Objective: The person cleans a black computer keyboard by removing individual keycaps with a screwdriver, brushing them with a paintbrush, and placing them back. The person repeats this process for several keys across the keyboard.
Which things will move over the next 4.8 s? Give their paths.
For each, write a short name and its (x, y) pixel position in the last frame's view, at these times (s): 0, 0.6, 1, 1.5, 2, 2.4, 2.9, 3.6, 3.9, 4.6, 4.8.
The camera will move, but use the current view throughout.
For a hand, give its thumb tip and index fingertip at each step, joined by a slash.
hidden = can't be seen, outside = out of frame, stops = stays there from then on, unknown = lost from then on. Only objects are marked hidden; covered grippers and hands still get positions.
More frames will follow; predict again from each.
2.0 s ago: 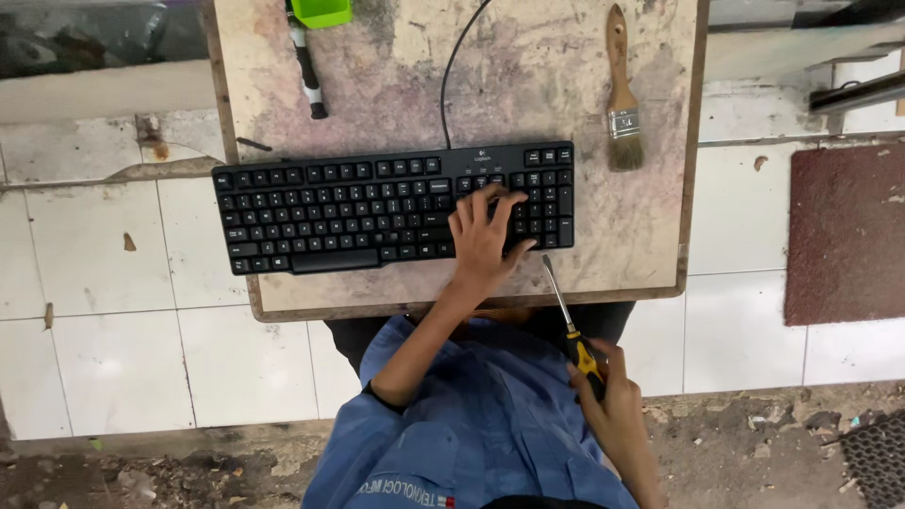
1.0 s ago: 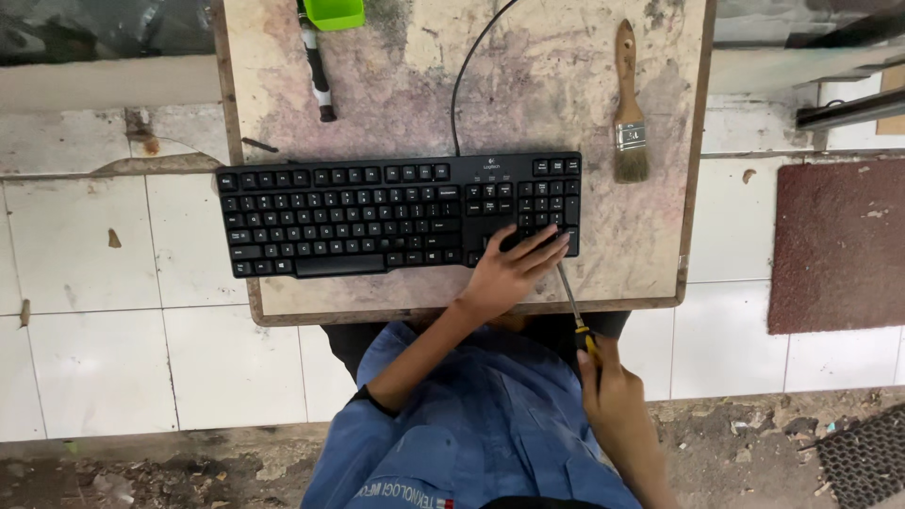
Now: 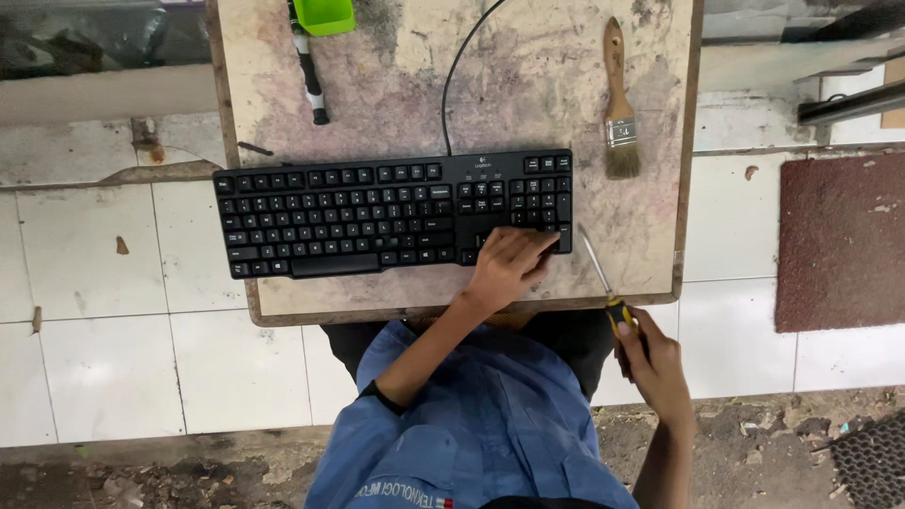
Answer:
yellow and black screwdriver: (612, 298) (579, 157) stops
wooden paintbrush: (618, 105) (618, 105) (619, 107) (662, 180) (580, 259) (599, 248) (577, 274) (618, 278) (588, 252) (653, 216) (658, 165)
black keycap: hidden (496, 230) (494, 229) (496, 230) (500, 227) (508, 227) (508, 222) (501, 218) (501, 218) (488, 221) (449, 247)
left hand: (544, 249)/(555, 238) (491, 237)/(491, 195) (488, 237)/(489, 202) (490, 238)/(495, 210) (505, 232)/(502, 219) (508, 232)/(507, 218) (503, 228)/(503, 212) (500, 224)/(497, 207) (500, 226)/(497, 210) (480, 223)/(487, 204) (450, 257)/(438, 234)
right hand: (624, 325)/(613, 312) (604, 162)/(611, 148) (592, 143)/(628, 123) (626, 128)/(645, 143) (543, 218)/(533, 212) (560, 214)/(550, 209) (531, 244)/(525, 242) (571, 250)/(578, 231) (544, 235)/(556, 249) (592, 224)/(596, 222) (618, 194)/(658, 163)

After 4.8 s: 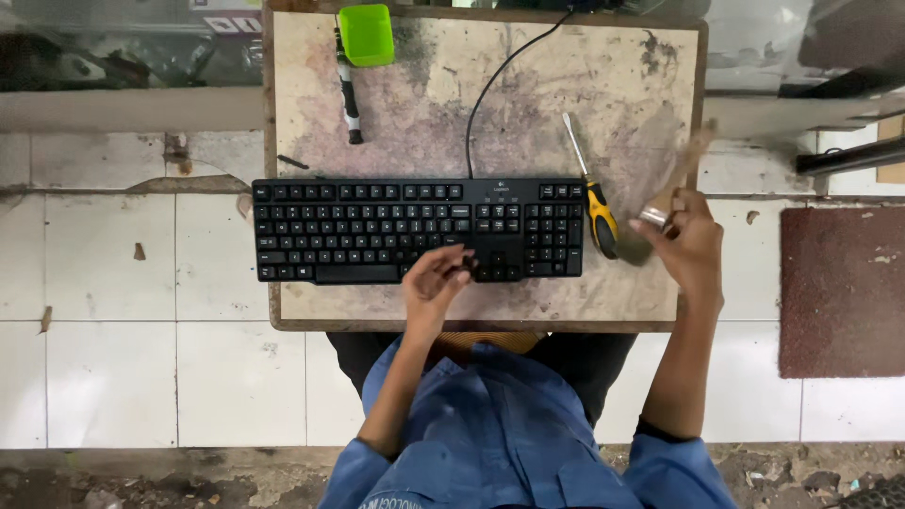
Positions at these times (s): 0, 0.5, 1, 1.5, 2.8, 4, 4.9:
wooden paintbrush: (667, 198) (630, 184) stops
black keycap: (468, 263) (482, 304) (520, 317) (542, 326) (566, 266) hidden hidden
left hand: (469, 273)/(458, 250) (484, 309)/(480, 287) (520, 327)/(511, 292) (542, 336)/(543, 314) (560, 271)/(555, 271) (552, 284)/(561, 259) (562, 302)/(568, 270)
right hand: (629, 223)/(667, 196) (639, 212)/(650, 192) (533, 316)/(531, 304) (551, 327)/(547, 313) (578, 263)/(577, 260) (563, 264)/(571, 268) (570, 270)/(577, 281)

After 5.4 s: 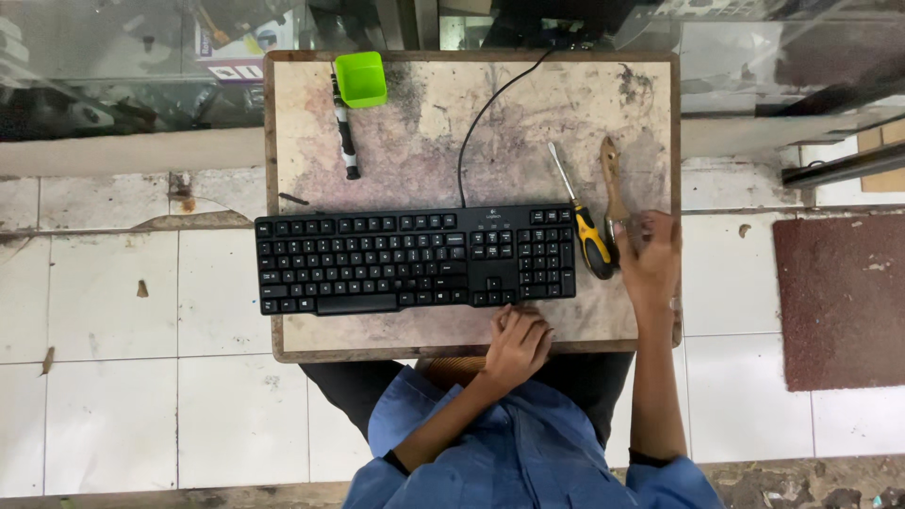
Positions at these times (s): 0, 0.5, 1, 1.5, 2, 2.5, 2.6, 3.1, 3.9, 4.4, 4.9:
yellow and black screwdriver: (580, 209) (580, 209) (580, 209) (579, 209) (581, 305) (585, 351) (592, 349) (593, 327) (569, 353) (576, 355) (592, 325)
wooden paintbrush: (617, 202) (626, 247) (621, 143) (597, 159) stops
left hand: (556, 331)/(548, 326) (556, 331)/(547, 330) (555, 327)/(546, 329) (556, 328)/(551, 302) (558, 329)/(556, 295) (556, 325)/(557, 295) (554, 323)/(556, 296) (549, 324)/(556, 294) (555, 308)/(569, 282) (535, 298)/(546, 252) (544, 289)/(545, 239)
right hand: (617, 226)/(644, 219) (575, 275)/(588, 257) (599, 159)/(613, 140) (569, 229)/(598, 221) (583, 339)/(596, 319) (594, 382)/(592, 368) (604, 374)/(603, 364) (591, 347)/(597, 320) (565, 377)/(574, 345) (580, 384)/(579, 345) (591, 337)/(589, 318)

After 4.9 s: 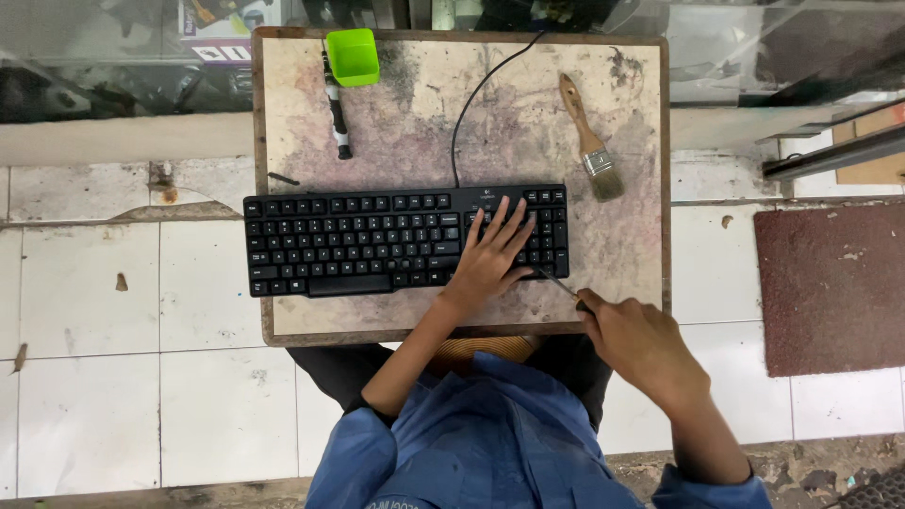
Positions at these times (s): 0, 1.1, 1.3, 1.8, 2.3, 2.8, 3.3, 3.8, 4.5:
yellow and black screwdriver: (583, 301) (552, 329) (555, 330) (553, 328) (563, 300) (549, 322) (534, 333) (612, 294) (585, 226)
left hand: (535, 269)/(535, 219) (519, 276)/(549, 258) (520, 281)/(548, 258) (515, 264)/(529, 225) (514, 266)/(535, 233) (519, 274)/(535, 252) (511, 269)/(532, 255) (521, 273)/(534, 250) (522, 269)/(524, 247)
right hand: (582, 313)/(580, 295) (550, 351)/(555, 320) (555, 355)/(559, 321) (558, 356)/(556, 318) (571, 311)/(570, 297) (552, 353)/(556, 316) (536, 356)/(540, 325) (612, 317)/(619, 291) (537, 264)/(537, 238)

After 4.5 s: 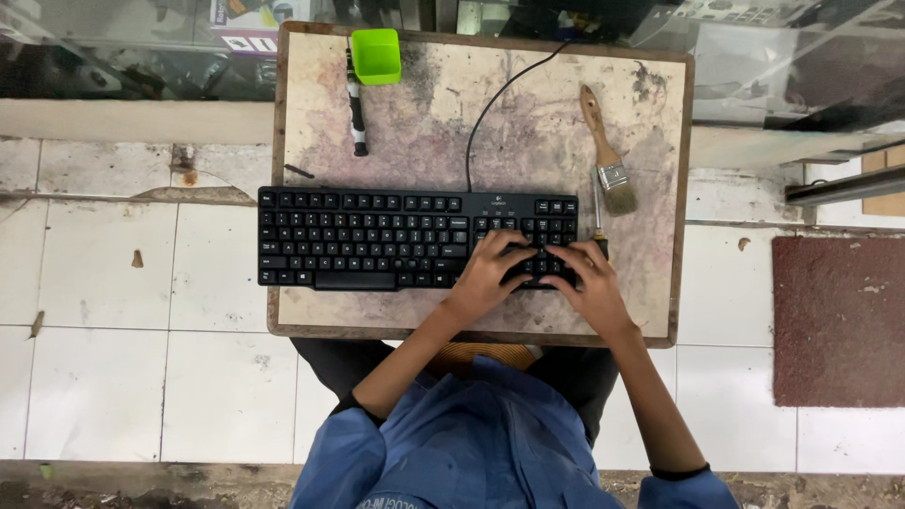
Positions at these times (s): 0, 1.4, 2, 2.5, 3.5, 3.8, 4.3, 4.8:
wooden paintbrush: (605, 153) (605, 153) (606, 155) (630, 263) (546, 318) (571, 322) (594, 322) (590, 308)
black keycap: (537, 269) (494, 251) (473, 243) (489, 253) (491, 264) (500, 268) (495, 282) (481, 271)
left hand: (531, 275)/(535, 253) (489, 251)/(493, 242) (462, 240)/(470, 238) (479, 257)/(480, 258) (481, 268)/(484, 254) (496, 275)/(493, 258) (498, 290)/(481, 230) (484, 280)/(459, 229)
right hand: (547, 271)/(549, 245) (526, 205)/(523, 206) (599, 181)/(626, 160) (575, 242)/(619, 238) (502, 300)/(504, 287) (527, 293)/(535, 279) (540, 292)/(540, 278) (555, 273)/(553, 257)

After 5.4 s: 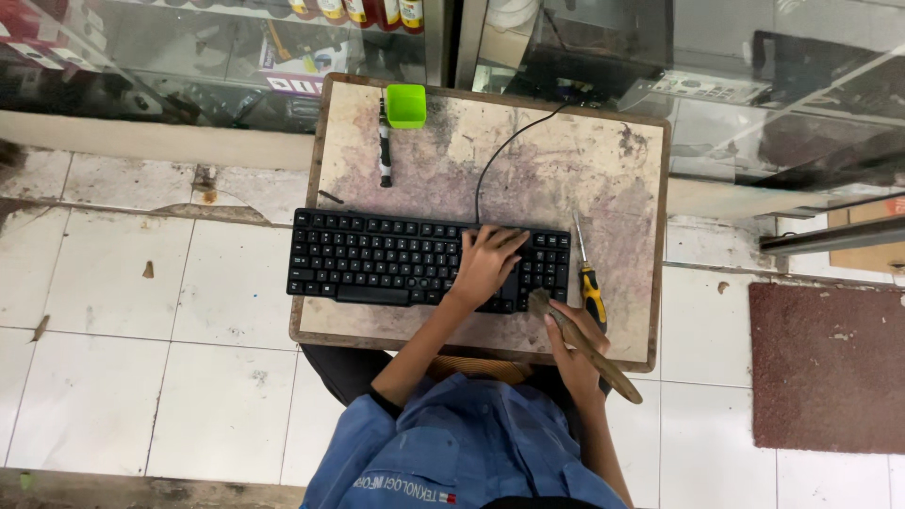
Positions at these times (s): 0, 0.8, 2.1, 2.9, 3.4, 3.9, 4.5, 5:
wooden paintbrush: (577, 336) (564, 325) (587, 327) (603, 321) (608, 329) (603, 321) (596, 334) (606, 331)
black keycap: (499, 284) (517, 272) (507, 294) hidden hidden hidden (531, 282) (533, 294)
left hand: (518, 255)/(527, 236) (517, 278)/(516, 262) (509, 303)/(515, 249) (479, 276)/(475, 238) (534, 257)/(541, 239) (541, 282)/(560, 252) (533, 290)/(531, 257) (533, 305)/(530, 287)
right hand: (547, 312)/(549, 297) (529, 295)/(533, 279) (548, 303)/(549, 287) (566, 296)/(568, 293) (572, 302)/(575, 295) (564, 290)/(573, 275) (564, 304)/(571, 290) (559, 305)/(562, 292)

